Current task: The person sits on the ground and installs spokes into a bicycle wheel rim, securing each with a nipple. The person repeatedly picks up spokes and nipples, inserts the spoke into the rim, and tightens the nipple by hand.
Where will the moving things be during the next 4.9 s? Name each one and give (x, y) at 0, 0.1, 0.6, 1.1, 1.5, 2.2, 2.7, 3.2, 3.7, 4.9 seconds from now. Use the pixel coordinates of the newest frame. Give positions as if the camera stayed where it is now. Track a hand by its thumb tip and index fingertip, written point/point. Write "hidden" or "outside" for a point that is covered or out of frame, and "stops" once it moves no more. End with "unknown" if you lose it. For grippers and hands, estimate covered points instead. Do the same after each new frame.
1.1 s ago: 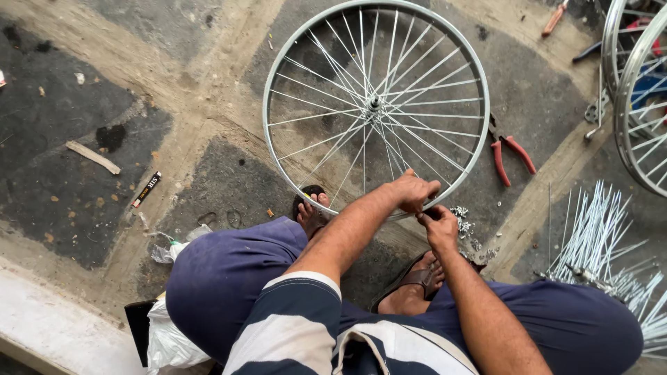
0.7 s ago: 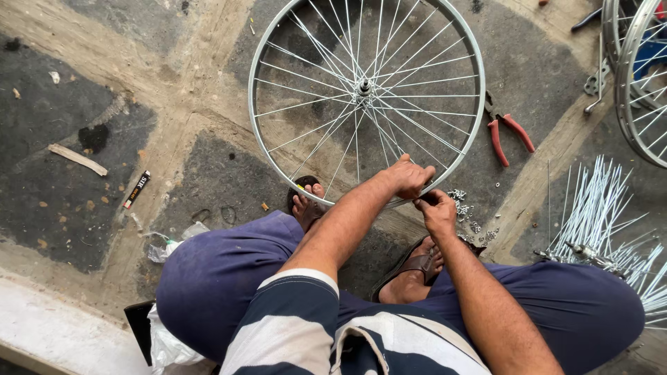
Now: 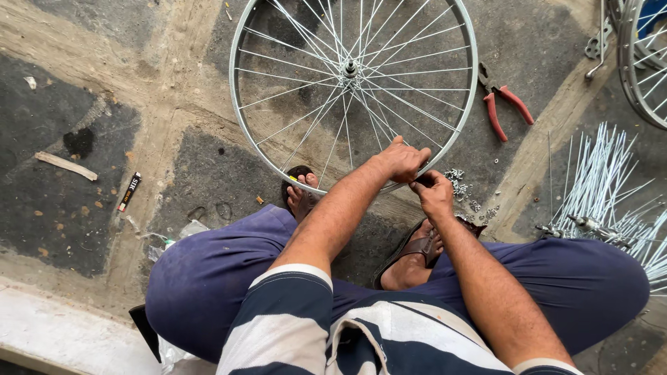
thin silver spoke: hidden hidden hidden hidden hidden hidden (347, 114) (355, 119) (354, 114) (374, 107)
left hand: (411, 177)/(421, 159) (412, 178)/(422, 161) (422, 152)/(425, 146) (398, 124)/(395, 124) (357, 103)/(353, 105) (368, 95)/(364, 93) (346, 134)/(345, 130) (355, 144)/(353, 138) (364, 145)/(354, 135) (415, 144)/(406, 142)
right hand: (411, 184)/(416, 182) (411, 184)/(416, 181) (422, 176)/(418, 173) (449, 157)/(428, 165) (430, 158)/(423, 169) (420, 166)/(423, 162) (397, 148)/(401, 141) (364, 167)/(365, 158) (361, 168)/(364, 161) (480, 181)/(483, 174)

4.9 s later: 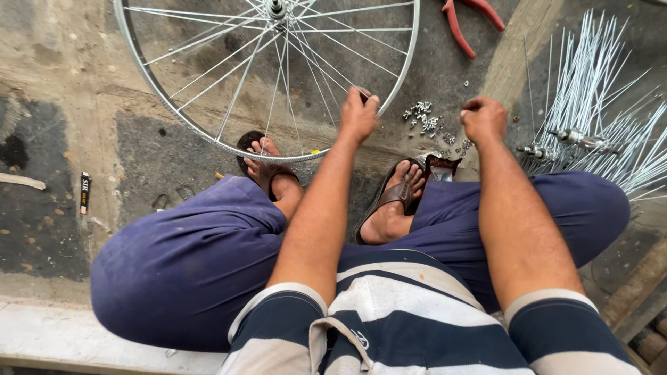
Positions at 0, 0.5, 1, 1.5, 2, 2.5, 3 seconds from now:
silver spoked bicycle wheel: (275, 18) (275, 24) (276, 30) (271, 30) (269, 31) (275, 30) (275, 21)
left hand: (376, 95)/(366, 94) (377, 96)/(370, 92) (376, 94)/(372, 90) (381, 101)/(384, 90) (378, 98)/(379, 87) (373, 100)/(375, 93) (372, 98)/(375, 93)
right hand: (456, 116)/(458, 108) (444, 129)/(445, 121) (434, 108)/(434, 102) (389, 94)/(395, 86) (412, 115)/(414, 100) (421, 115)/(418, 109) (421, 96)/(420, 96)

